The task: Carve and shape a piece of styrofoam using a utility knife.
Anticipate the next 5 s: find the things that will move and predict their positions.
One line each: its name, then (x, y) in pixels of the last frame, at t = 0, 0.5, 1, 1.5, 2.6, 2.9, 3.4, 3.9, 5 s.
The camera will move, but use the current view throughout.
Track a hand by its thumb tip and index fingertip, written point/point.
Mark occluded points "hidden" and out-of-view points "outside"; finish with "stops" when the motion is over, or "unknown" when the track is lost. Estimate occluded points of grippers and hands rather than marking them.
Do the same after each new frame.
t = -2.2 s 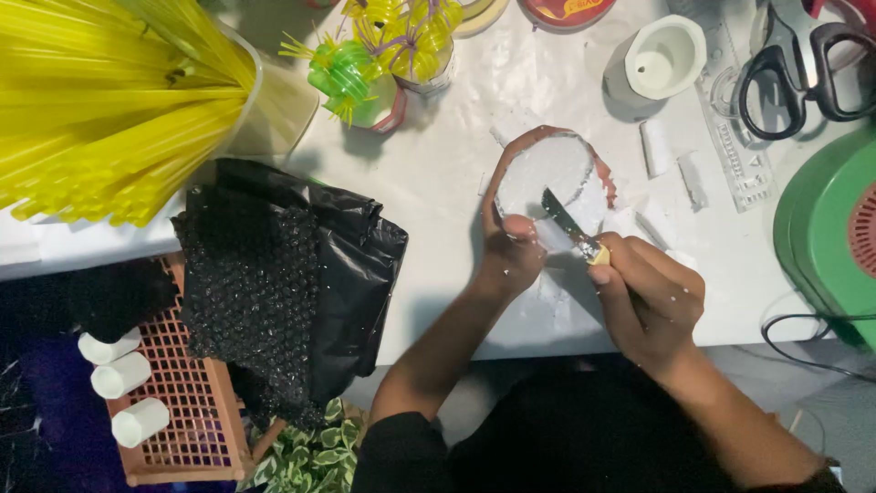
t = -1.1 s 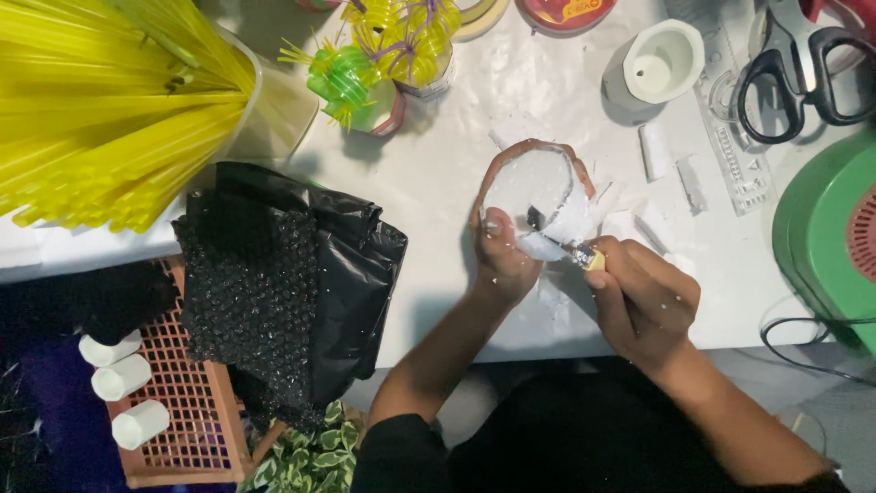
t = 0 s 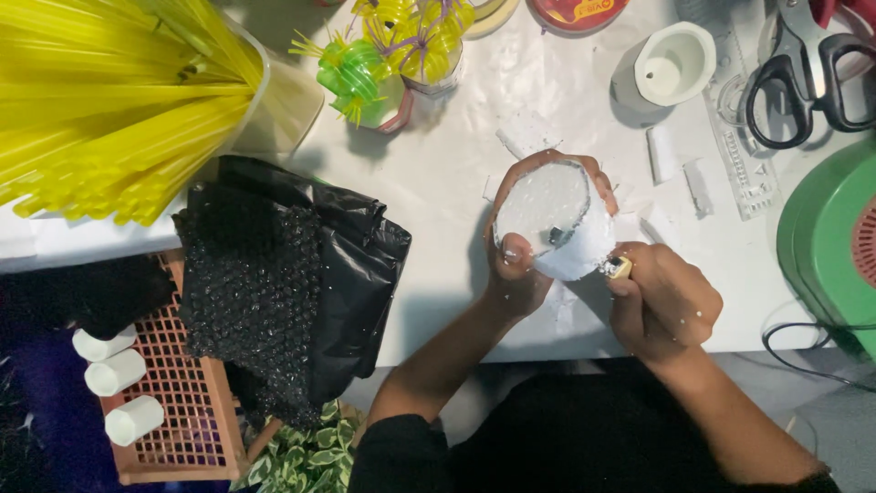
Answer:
white styrofoam cylinder: (553, 220) (553, 224) (551, 221) (553, 219) (585, 235) (575, 234) (536, 231) (536, 255) (545, 195)
yellow utility knife: (617, 267) (621, 272) (673, 255) (624, 268) (665, 251) (656, 247) (749, 215) (673, 228) (608, 260)
left hand: (511, 244)/(567, 160) (490, 254)/(574, 168) (509, 246)/(571, 167) (510, 249)/(578, 160) (549, 265)/(628, 189) (545, 261)/(621, 188) (555, 207)/(558, 198) (537, 232)/(559, 219) (514, 198)/(560, 146)
right hand: (618, 280)/(615, 268) (616, 283)/(615, 275) (679, 276)/(651, 253) (633, 275)/(638, 283) (683, 258)/(627, 273) (678, 254)/(624, 267) (765, 216)/(702, 219) (657, 251)/(670, 215) (625, 274)/(622, 295)

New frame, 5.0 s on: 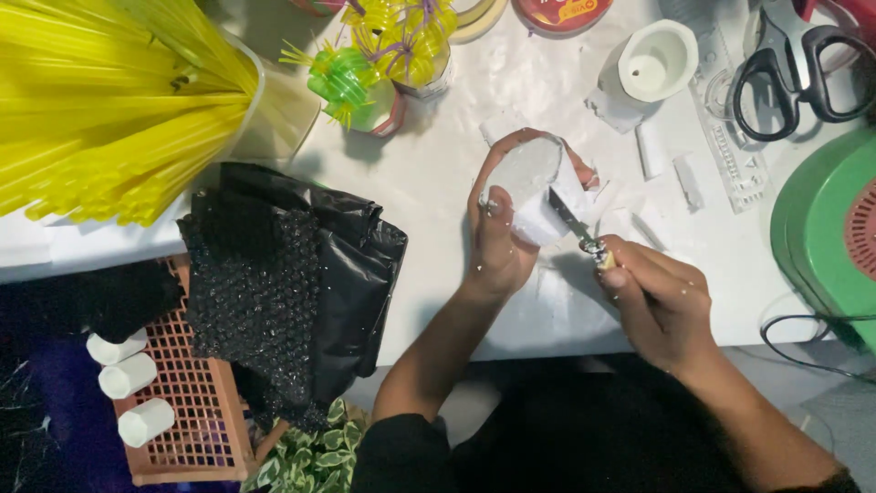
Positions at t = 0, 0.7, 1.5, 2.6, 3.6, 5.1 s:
white styrofoam cylinder: (534, 190) (536, 206) (548, 230) (532, 194) (517, 190) (584, 248)
yellow utility knife: (601, 253) (593, 257) (613, 249) (608, 268) (676, 226) (663, 230)
left hand: (502, 193)/(548, 142) (498, 204)/(539, 153) (518, 238)/(550, 175) (529, 237)/(540, 142) (498, 217)/(513, 137) (584, 287)/(629, 220)
right hand: (617, 267)/(616, 288) (595, 268)/(577, 249) (622, 265)/(615, 270) (620, 275)/(602, 266) (693, 243)/(670, 271) (683, 234)/(634, 228)

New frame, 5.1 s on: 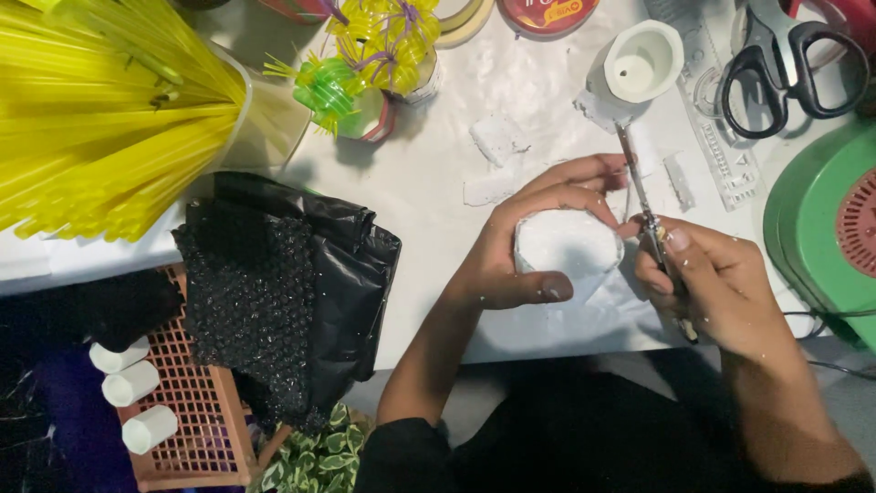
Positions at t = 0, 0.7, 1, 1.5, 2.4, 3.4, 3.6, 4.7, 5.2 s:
white styrofoam cylinder: (569, 252) (556, 217) (547, 221) (504, 207) (500, 189) (528, 219) (531, 236) (516, 220) (519, 222)
yellow utility knife: (653, 230) (680, 212) (677, 211) (650, 223) (666, 241) (593, 273) (604, 278) (584, 272) (592, 265)
left hand: (568, 292)/(615, 223) (598, 243)/(571, 183) (593, 245)/(563, 184) (529, 224)/(525, 162) (492, 192)/(507, 137) (548, 289)/(529, 163) (576, 317)/(529, 176) (541, 279)/(525, 168) (546, 273)/(530, 172)
right hand: (673, 234)/(624, 229) (693, 214)/(646, 205) (690, 220)/(650, 210) (663, 236)/(654, 278) (678, 249)/(683, 301) (595, 283)/(574, 262) (605, 290)/(592, 268) (584, 285)/(572, 259) (595, 279)/(582, 260)

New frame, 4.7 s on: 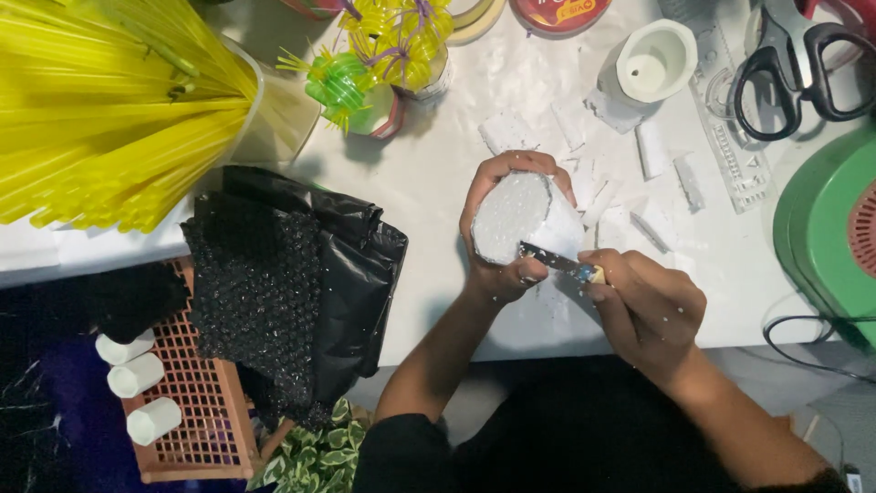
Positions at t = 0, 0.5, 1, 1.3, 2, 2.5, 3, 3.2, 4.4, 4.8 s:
white styrofoam cylinder: (524, 219) (527, 221) (534, 232) (539, 240) (533, 231) (537, 222) (528, 226) (524, 227) (538, 256) (515, 226)
yellow utility knife: (591, 273) (599, 265) (607, 270) (645, 254) (610, 276) (612, 272) (599, 272) (596, 274) (608, 261) (606, 275)
left hand: (548, 278)/(534, 168) (554, 272)/(538, 171) (565, 275)/(553, 186) (568, 292)/(561, 194) (556, 281)/(546, 175) (552, 273)/(559, 171) (518, 279)/(540, 177) (512, 275)/(535, 178) (520, 294)/(557, 210) (502, 292)/(518, 175)
right hand: (591, 285)/(579, 259) (603, 279)/(589, 260) (614, 276)/(602, 261) (658, 267)/(633, 257) (620, 289)/(599, 267) (618, 282)/(604, 264) (599, 283)/(589, 260) (600, 286)/(588, 260) (609, 269)/(591, 262) (603, 284)/(592, 265)

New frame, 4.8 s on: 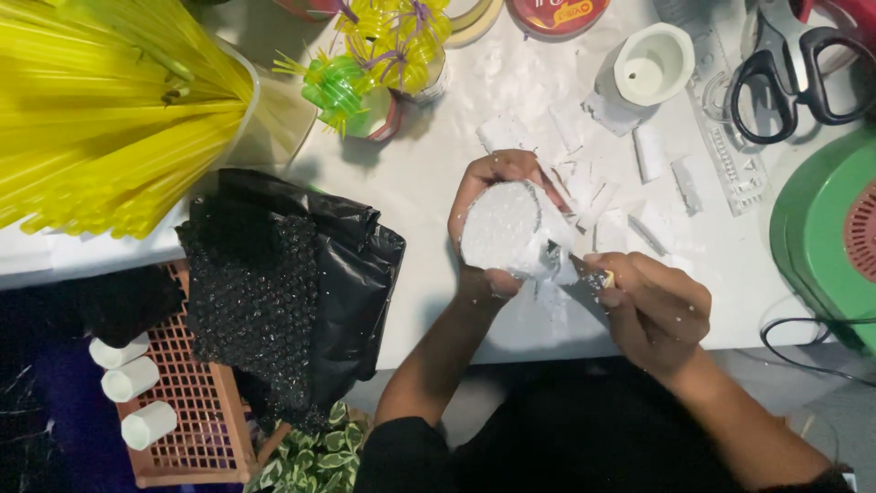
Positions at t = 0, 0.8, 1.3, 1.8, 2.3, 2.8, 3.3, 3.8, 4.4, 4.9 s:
white styrofoam cylinder: (512, 229) (527, 226) (527, 218) (526, 217) (523, 224) (523, 222) (523, 222) (519, 222) (528, 233) (523, 234)
yellow utility knife: (602, 278) (599, 272) (600, 278) (589, 269) (587, 271) (588, 267) (595, 268) (593, 265) (599, 268) (597, 275)
left hand: (499, 296)/(514, 178) (516, 257)/(547, 178) (517, 243)/(546, 172) (496, 244)/(528, 163) (500, 251)/(527, 168) (505, 248)/(527, 171) (507, 252)/(526, 172) (492, 248)/(522, 173) (500, 264)/(537, 183) (488, 271)/(531, 185)
right hand: (600, 287)/(589, 268) (598, 290)/(585, 263) (608, 288)/(593, 263) (581, 276)/(568, 255) (588, 282)/(572, 260) (587, 275)/(571, 257) (593, 279)/(578, 260) (589, 277)/(576, 256) (601, 278)/(588, 270) (594, 284)/(580, 265)

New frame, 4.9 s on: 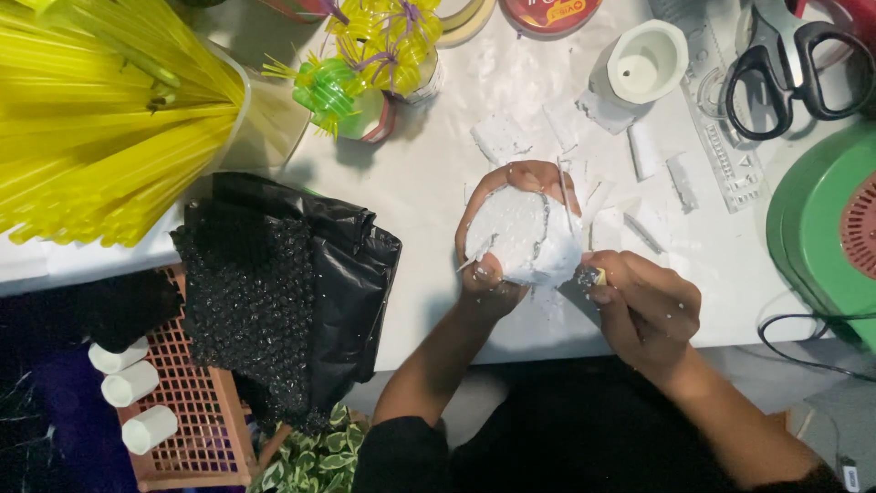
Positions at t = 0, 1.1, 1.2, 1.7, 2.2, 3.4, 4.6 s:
white styrofoam cylinder: (521, 236) (536, 219) (530, 222) (526, 225) (514, 229) (525, 233) (521, 190)
yellow utility knife: (595, 277) (599, 267) (593, 270) (592, 274) (584, 274) (595, 273) (584, 239)
left hand: (487, 273)/(529, 187) (494, 258)/(536, 156) (486, 260)/(528, 161) (484, 262)/(531, 168) (466, 259)/(516, 167) (479, 269)/(527, 177) (463, 187)/(512, 139)
right hand: (593, 286)/(578, 266) (597, 280)/(589, 254) (589, 280)/(585, 256) (588, 284)/(577, 256) (579, 282)/(570, 260) (593, 278)/(581, 259) (595, 253)/(624, 300)

